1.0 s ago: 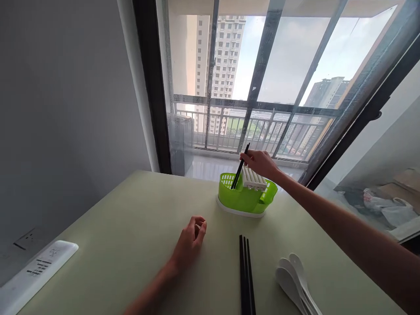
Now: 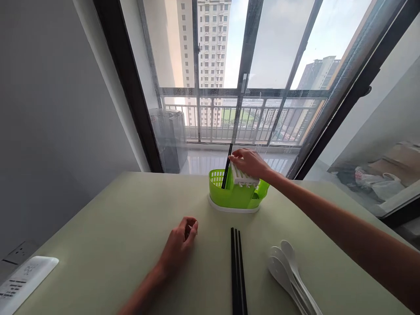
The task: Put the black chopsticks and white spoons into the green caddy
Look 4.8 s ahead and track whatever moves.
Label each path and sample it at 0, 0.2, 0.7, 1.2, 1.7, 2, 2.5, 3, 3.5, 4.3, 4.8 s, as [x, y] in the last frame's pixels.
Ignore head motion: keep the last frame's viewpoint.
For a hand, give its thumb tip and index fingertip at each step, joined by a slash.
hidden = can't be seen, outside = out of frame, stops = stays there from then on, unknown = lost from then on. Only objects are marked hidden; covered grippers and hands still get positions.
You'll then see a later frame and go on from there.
pair of black chopsticks: [240, 272] [240, 272] [240, 272] [243, 275] [244, 282] [243, 284] [241, 281] [221, 241] [219, 232] [221, 169] [217, 170]
left hand: [199, 225]/[198, 230] [200, 227]/[199, 231] [203, 230]/[203, 234] [203, 233]/[204, 235] [204, 234]/[204, 238] [205, 235]/[204, 239] [205, 235]/[204, 240] [213, 249]/[221, 244] [217, 253]/[221, 254] [210, 242]/[214, 245] [210, 243]/[214, 248]
right hand: [231, 157]/[232, 159] [244, 179]/[242, 179] [240, 256]/[246, 267] [236, 243]/[236, 245] [242, 248]/[239, 252] [238, 246]/[240, 252] [239, 250]/[239, 251] [220, 225]/[227, 233] [216, 234]/[218, 241] [222, 153]/[224, 159] [222, 177]/[224, 176]

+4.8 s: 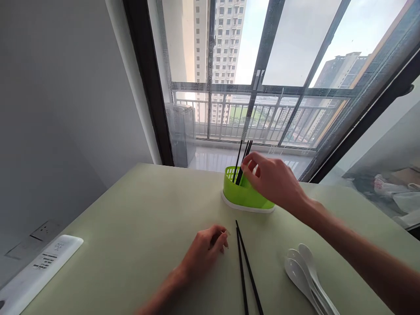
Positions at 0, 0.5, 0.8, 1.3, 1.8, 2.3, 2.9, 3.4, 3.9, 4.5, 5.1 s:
pair of black chopsticks: [246, 267] [248, 282] [238, 236] [238, 222] [265, 149] [240, 163] hidden hidden hidden hidden hidden
white spoon: [313, 275] [313, 275] [313, 275] [313, 275] [313, 275] [313, 275] [313, 275] [313, 275] [341, 291] [297, 191] [241, 177]
left hand: [227, 234]/[229, 239] [227, 232]/[230, 237] [224, 228]/[224, 224] [234, 242]/[237, 243] [229, 237]/[231, 230] [229, 238]/[230, 236] [230, 236]/[231, 235] [232, 233]/[232, 233] [231, 235]/[233, 236] [231, 240]/[233, 240] [229, 242]/[232, 237]
right hand: [244, 170]/[245, 170] [240, 249]/[233, 249] [229, 216]/[233, 226] [234, 226]/[233, 231] [274, 124]/[272, 137] [236, 147]/[239, 147] [303, 233]/[293, 227] [316, 253]/[308, 239] [307, 242]/[305, 249] [322, 172]/[311, 166] [253, 174]/[246, 171]

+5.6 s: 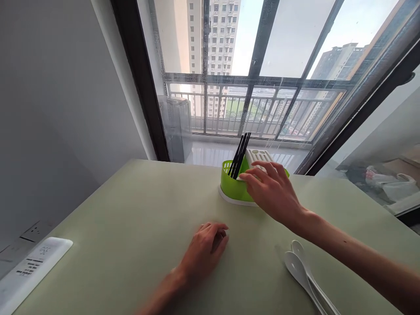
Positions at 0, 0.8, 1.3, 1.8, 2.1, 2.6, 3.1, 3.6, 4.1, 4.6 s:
white spoon: [303, 280] [303, 280] [307, 281] [281, 239] [216, 140] [228, 156] [232, 168] stops
white spoon: [311, 275] [311, 275] [311, 275] [311, 275] [311, 275] [311, 275] [311, 275] [311, 275] [322, 252] [227, 141]
left hand: [226, 238]/[229, 232] [242, 242]/[243, 242] [305, 252]/[298, 251] [273, 200]/[260, 203] [212, 137]/[193, 135] [227, 156]/[223, 152] [234, 169]/[230, 166] [290, 235]/[285, 223] [304, 218]/[291, 222] [216, 138]/[207, 137]
right hand: [250, 182]/[241, 178] [299, 212]/[293, 212] [304, 214]/[295, 213] [301, 213]/[293, 214] [299, 215]/[290, 214] stops

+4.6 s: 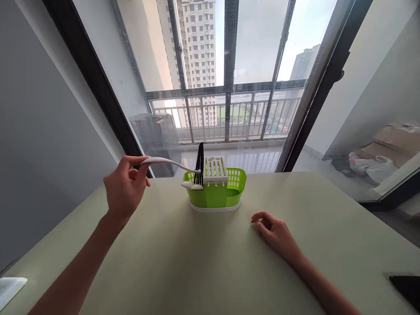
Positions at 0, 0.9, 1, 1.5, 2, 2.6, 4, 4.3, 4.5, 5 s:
white spoon: [168, 162] [185, 177] [186, 177] [252, 170] stops
green utensil caddy: [215, 189] [215, 189] [215, 189] [215, 189] [215, 189] [214, 191] [271, 184] [276, 183] stops
left hand: [152, 162]/[148, 161] [180, 178]/[182, 175] [180, 180]/[182, 175] [176, 190]/[182, 177] [174, 193]/[180, 180] [159, 209]/[160, 206] [160, 211]/[162, 210] [160, 211]/[162, 209] [162, 212]/[165, 210] [164, 214]/[167, 213]
right hand: [258, 223]/[253, 223] [257, 221]/[253, 222] [257, 221]/[253, 222] [251, 219]/[248, 219] [239, 202]/[238, 195] [230, 204]/[230, 199] [290, 196]/[294, 188] [288, 213]/[293, 209] [267, 223]/[266, 225] [256, 228]/[257, 233]

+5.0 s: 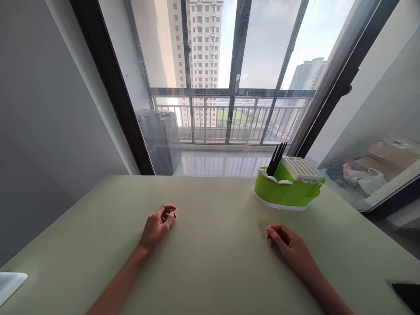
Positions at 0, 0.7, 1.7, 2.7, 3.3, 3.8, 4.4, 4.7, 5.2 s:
left hand: [175, 211]/[177, 211] [175, 212]/[177, 211] [175, 211]/[176, 212] [175, 212]/[176, 211] [175, 211]/[176, 212] [175, 212]/[176, 212] [173, 213]/[176, 214] [172, 217]/[174, 217] [170, 244]/[173, 243]
right hand: [269, 230]/[268, 235] [269, 231]/[267, 237] [269, 230]/[267, 236] [268, 230]/[268, 237] [269, 230]/[267, 236] [268, 230]/[267, 237] [269, 230]/[267, 237] [269, 232]/[267, 238] [285, 269]/[281, 275]

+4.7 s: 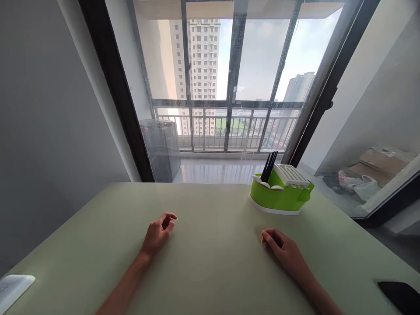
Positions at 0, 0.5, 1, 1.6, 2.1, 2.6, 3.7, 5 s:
black smartphone: [402, 296] [402, 296] [402, 296] [402, 296] hidden hidden [365, 285] [358, 285]
left hand: [174, 221]/[176, 221] [173, 245]/[176, 245] [174, 277]/[178, 275] [173, 280]/[178, 276] [173, 282]/[179, 279] [173, 282]/[180, 279] [175, 281]/[181, 277] [176, 280]/[181, 276]
right hand: [264, 234]/[263, 240] [278, 266]/[275, 274] outside outside/[413, 310] unknown

